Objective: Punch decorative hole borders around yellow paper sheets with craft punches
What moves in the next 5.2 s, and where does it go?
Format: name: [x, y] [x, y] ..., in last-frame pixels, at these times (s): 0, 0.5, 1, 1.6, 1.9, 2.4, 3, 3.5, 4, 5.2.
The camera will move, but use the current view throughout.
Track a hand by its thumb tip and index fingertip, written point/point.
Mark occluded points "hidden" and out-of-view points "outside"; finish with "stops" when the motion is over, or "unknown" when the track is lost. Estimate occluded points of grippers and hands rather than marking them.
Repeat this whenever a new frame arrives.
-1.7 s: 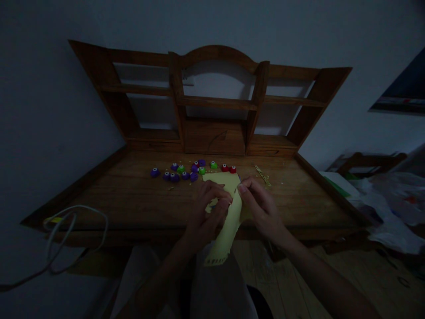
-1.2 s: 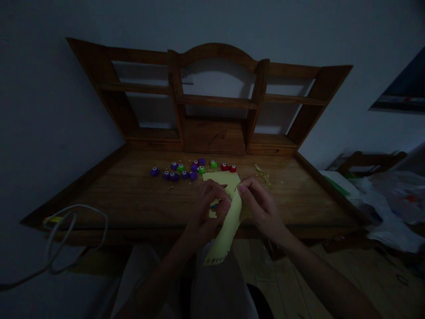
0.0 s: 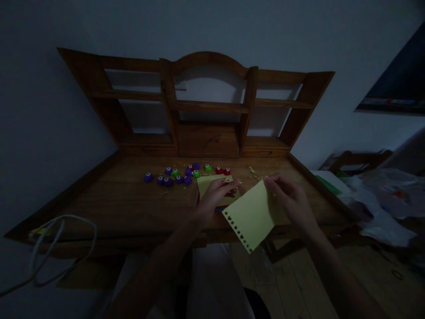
small yellow paper sheet: [256, 214] [286, 204] [268, 205] [243, 201] [231, 195] [218, 189] stops
perforated yellow paper strip: [230, 189] [267, 176] [263, 180] stops
left hand: [233, 184]/[235, 193] [272, 164]/[275, 172] [263, 191]/[262, 187] [226, 193]/[224, 184] unknown
right hand: [268, 181]/[267, 188] [308, 180]/[303, 185] [290, 190]/[287, 190] [265, 189]/[265, 189] [245, 195]/[252, 168] [233, 200]/[229, 199] [227, 195]/[229, 197] [225, 197]/[230, 195] [227, 199]/[234, 192] [229, 200]/[237, 192]

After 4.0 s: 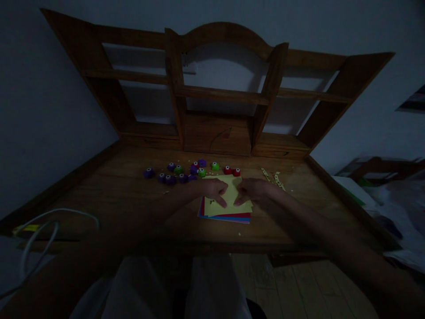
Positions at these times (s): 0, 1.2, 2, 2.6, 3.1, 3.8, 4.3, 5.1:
small yellow paper sheet: [230, 191] [229, 193] [227, 191] [225, 188] [221, 190] [220, 191] stops
left hand: [225, 207]/[220, 195] [230, 209]/[222, 199] [204, 208]/[217, 196] [208, 203]/[213, 193] [208, 205]/[215, 194] stops
right hand: [236, 206]/[244, 197] [238, 207]/[247, 198] [251, 206]/[249, 199] [212, 207]/[214, 200] [212, 207]/[212, 206] [218, 209]/[215, 205] [220, 209]/[217, 208] [228, 213]/[223, 208]

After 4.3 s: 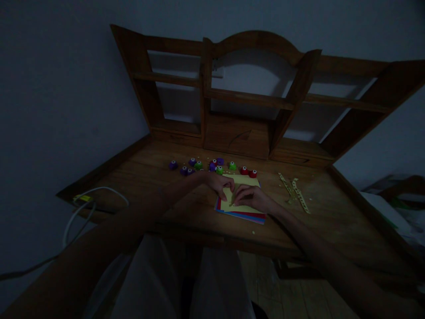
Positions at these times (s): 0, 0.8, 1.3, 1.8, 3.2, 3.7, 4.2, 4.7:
perforated yellow paper strip: hidden [241, 209] [242, 207] [242, 205] [253, 217] [261, 220] [295, 190] [295, 190]
left hand: [227, 203]/[233, 193] [227, 203]/[235, 194] [235, 203]/[232, 194] [234, 204]/[234, 193] [233, 205]/[233, 192] [234, 205]/[232, 192] [240, 211]/[237, 189] [235, 200]/[236, 196]
right hand: [237, 206]/[234, 204] [245, 210]/[240, 205] [246, 209]/[244, 207] [249, 207]/[246, 206] [263, 212]/[259, 212] [275, 216]/[272, 216] [311, 191]/[313, 184] [328, 197]/[325, 192]

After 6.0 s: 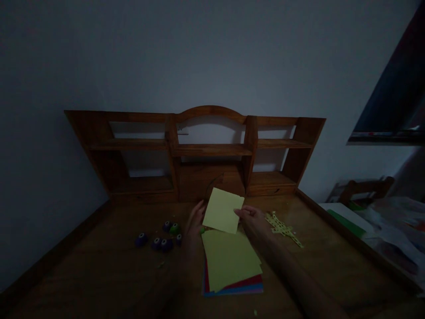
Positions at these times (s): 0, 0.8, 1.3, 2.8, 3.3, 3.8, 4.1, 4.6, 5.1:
small yellow paper sheet: [223, 211] [213, 211] [202, 203] [219, 221] [217, 219] [219, 220] [219, 221] [221, 227] [222, 228]
red craft punch: hidden hidden [236, 221] [240, 210] [241, 210] [240, 211] [239, 212] stops
left hand: [203, 210]/[205, 201] [203, 214]/[207, 216] [200, 217]/[197, 209] [212, 222]/[214, 222] [210, 220]/[212, 220] [211, 221]/[213, 220] [212, 223]/[213, 221] [215, 226]/[216, 224] [215, 227]/[216, 225]
right hand: [237, 210]/[237, 215] [242, 211]/[243, 203] [235, 224]/[233, 216] [243, 212]/[237, 208] [244, 213]/[241, 208] unknown

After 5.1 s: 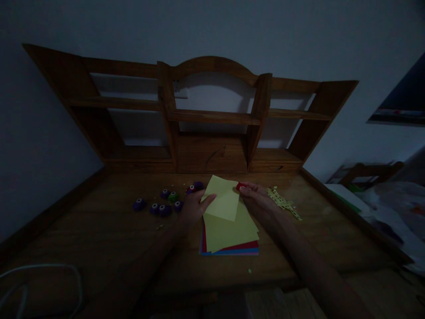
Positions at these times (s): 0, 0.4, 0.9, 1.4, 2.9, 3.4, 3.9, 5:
small yellow paper sheet: [221, 198] [221, 198] [217, 204] [211, 217] [213, 197] [177, 171] [170, 170] [181, 173]
red craft punch: [240, 187] [241, 187] [238, 191] [231, 198] [246, 182] [233, 185] hidden hidden
left hand: [215, 196]/[216, 195] [215, 196]/[216, 197] [210, 186]/[211, 178] [211, 188]/[220, 187] [210, 191]/[209, 193] [182, 187]/[179, 174] [172, 179]/[178, 176] [178, 173]/[186, 171]
right hand: [241, 190]/[239, 185] [240, 189]/[239, 185] [234, 194]/[235, 190] [226, 201]/[227, 196] [250, 181]/[247, 181] [233, 181]/[232, 180] [200, 184]/[203, 189] [199, 201]/[197, 194]

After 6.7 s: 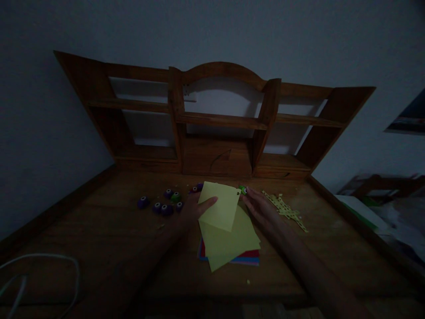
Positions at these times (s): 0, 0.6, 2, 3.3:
green craft punch: [243, 191] [241, 192] [236, 196] [237, 199]
right hand: [248, 191]/[245, 187] [247, 193]/[243, 190] [240, 200]/[237, 192] [237, 204]/[233, 198]

